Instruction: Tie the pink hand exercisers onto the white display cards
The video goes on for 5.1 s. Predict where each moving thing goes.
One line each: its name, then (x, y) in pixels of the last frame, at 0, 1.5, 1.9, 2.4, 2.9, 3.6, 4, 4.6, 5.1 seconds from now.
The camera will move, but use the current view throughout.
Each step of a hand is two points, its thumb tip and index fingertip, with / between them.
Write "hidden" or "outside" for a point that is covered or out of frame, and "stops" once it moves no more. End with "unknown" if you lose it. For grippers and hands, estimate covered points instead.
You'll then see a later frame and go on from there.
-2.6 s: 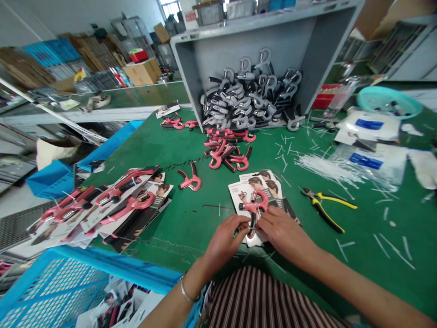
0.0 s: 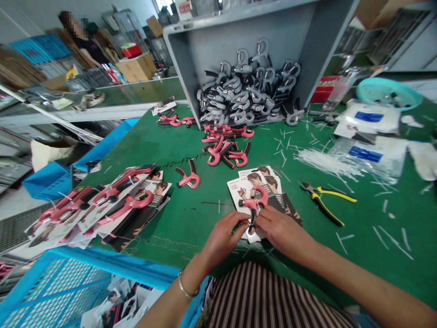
left hand: (248, 226)/(251, 220) (244, 226)/(239, 215) (246, 226)/(242, 214) (245, 227)/(244, 216) (245, 225)/(244, 215) (246, 230)/(256, 219) (249, 229)/(257, 219) (250, 226)/(251, 222) (245, 222)/(248, 227)
right hand: (258, 226)/(254, 227) (256, 225)/(255, 228) (258, 226)/(259, 232) (258, 228)/(258, 232) (258, 226)/(257, 230) (259, 228)/(258, 233) (258, 229)/(257, 233) (256, 226)/(255, 227) (262, 226)/(263, 231)

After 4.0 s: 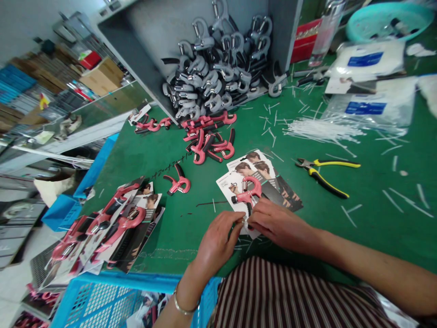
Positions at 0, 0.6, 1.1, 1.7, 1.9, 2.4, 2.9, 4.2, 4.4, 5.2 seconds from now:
white printed display card: (236, 190) (237, 190) (237, 191) (236, 194) (237, 193) (240, 196) (247, 190) (247, 200) stops
yellow and black cutting pliers: (321, 169) (321, 169) (321, 169) (321, 169) (321, 169) (321, 169) (321, 169) (311, 200) (280, 208) (277, 202)
white zip tie: (246, 220) (245, 220) (246, 221) (249, 227) (253, 225) (262, 221) (264, 218) hidden hidden hidden
left hand: (241, 227)/(248, 215) (242, 223)/(242, 219) (234, 222)/(237, 227) (253, 233)/(254, 223) (251, 233)/(255, 223) (253, 226)/(254, 215) (260, 217)/(256, 210) (235, 205)/(226, 193) (242, 207)/(233, 195) (243, 207)/(234, 195)
right hand: (252, 224)/(253, 229) (249, 223)/(249, 223) (255, 221)/(258, 225) (252, 227)/(252, 228) (251, 228)/(252, 232) (274, 220)/(272, 222) (277, 218)/(273, 220) (322, 201)/(305, 205) (294, 220)/(280, 203) (287, 211)/(275, 193)

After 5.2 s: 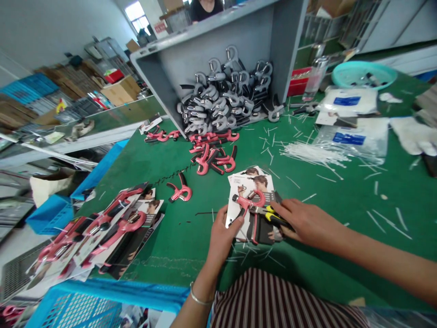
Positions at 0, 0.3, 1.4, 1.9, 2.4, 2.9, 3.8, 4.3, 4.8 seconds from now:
pink hand exerciser: (250, 204) (249, 204) (214, 181) (220, 176) (61, 235) (68, 227) stops
white printed display card: (247, 207) (247, 207) (210, 180) (215, 174) (50, 248) (67, 234) stops
yellow and black cutting pliers: (272, 215) (272, 214) (251, 220) (253, 226) (302, 193) (307, 197) stops
white printed display card: hidden hidden (253, 204) (253, 204) (253, 204) (256, 205) (208, 177) (219, 193) (223, 192)
white zip tie: hidden hidden hidden hidden hidden hidden (288, 166) (286, 161) (268, 176)
left hand: (241, 217)/(233, 206) (240, 216)/(233, 208) (222, 197)/(217, 191) (212, 194)/(203, 191) (114, 212)/(93, 207) (240, 205)/(234, 206) (207, 193)/(207, 188) (221, 210)/(221, 201) (228, 204)/(229, 193)
right hand: (281, 223)/(270, 206) (278, 219)/(271, 211) (249, 228)/(245, 211) (250, 236)/(245, 229) (303, 198)/(299, 186) (298, 158)/(298, 159) (284, 156)/(282, 154) (291, 158)/(289, 157) (258, 180)/(256, 181)

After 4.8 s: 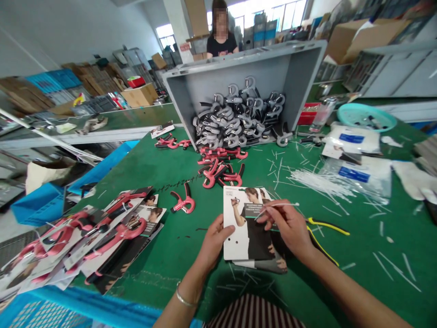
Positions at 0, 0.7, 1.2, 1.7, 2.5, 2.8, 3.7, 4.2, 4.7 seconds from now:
white printed display card: (246, 223) (239, 218) (246, 208) (255, 213) (273, 209) (273, 215) (280, 217) (267, 217) (269, 212)
white zip tie: (280, 205) (266, 217) (263, 222) (259, 216) (259, 207) (259, 209) (247, 226) hidden hidden
left hand: (236, 227)/(236, 214) (231, 222)/(233, 213) (231, 213)/(234, 209) (238, 228)/(238, 229) (241, 242)/(253, 228) (244, 237)/(253, 237) (230, 219)/(233, 212) (230, 220)/(228, 213) (222, 226)/(220, 216)
right hand: (270, 207)/(267, 207) (254, 215)/(250, 212) (251, 218)/(247, 216) (249, 216)/(245, 217) (257, 209)/(253, 211) (257, 212)/(252, 213) (247, 227)/(245, 225) (281, 198)/(279, 197) (297, 183)/(297, 184)

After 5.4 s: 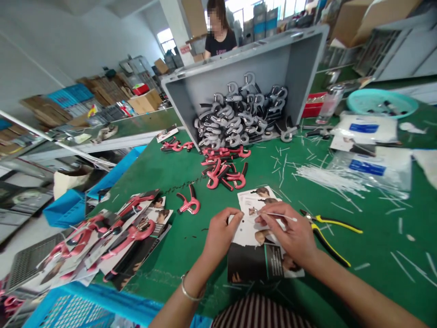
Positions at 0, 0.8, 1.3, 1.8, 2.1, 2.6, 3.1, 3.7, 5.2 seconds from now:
white printed display card: (258, 244) (262, 244) (269, 250) (269, 259) (263, 256) (271, 271) (274, 286) (257, 231) (253, 226)
pink hand exerciser: (189, 204) (189, 204) (189, 204) (189, 204) (189, 204) (189, 204) (189, 204) (189, 204) (252, 221)
white zip tie: (277, 215) (266, 218) (269, 209) (259, 213) (255, 220) (251, 235) (246, 247) hidden hidden
left hand: (241, 215)/(243, 217) (248, 210)/(251, 213) (246, 227)/(249, 224) (234, 241)/(241, 238) (242, 238)/(251, 236) (247, 253)/(258, 251) (243, 253)/(244, 243) (223, 231)/(225, 232) (245, 221)/(248, 217)
right hand: (264, 217)/(261, 215) (255, 220)/(252, 221) (260, 217)/(260, 218) (256, 219)/(258, 221) (256, 224)/(253, 225) (256, 241)/(253, 240) (249, 278)/(251, 276) (267, 218)/(265, 219) (263, 226)/(268, 227)

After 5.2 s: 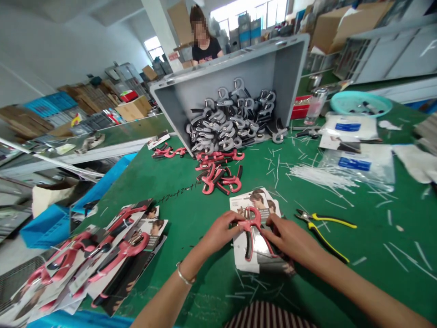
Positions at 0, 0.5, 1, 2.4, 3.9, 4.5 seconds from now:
white printed display card: (258, 237) (258, 237) (258, 237) (258, 237) (249, 237) (249, 234)
white zip tie: hidden hidden hidden hidden (243, 251) (252, 246)
left hand: (244, 225)/(247, 221) (250, 217)/(252, 217) (249, 220)/(252, 220) (254, 231)/(258, 234) (235, 255)/(241, 252) (246, 253)/(249, 253)
right hand: (262, 230)/(268, 230) (252, 228)/(251, 228) (253, 225)/(252, 229) (253, 219)/(250, 213) (252, 252)/(248, 257) (258, 250)/(261, 253)

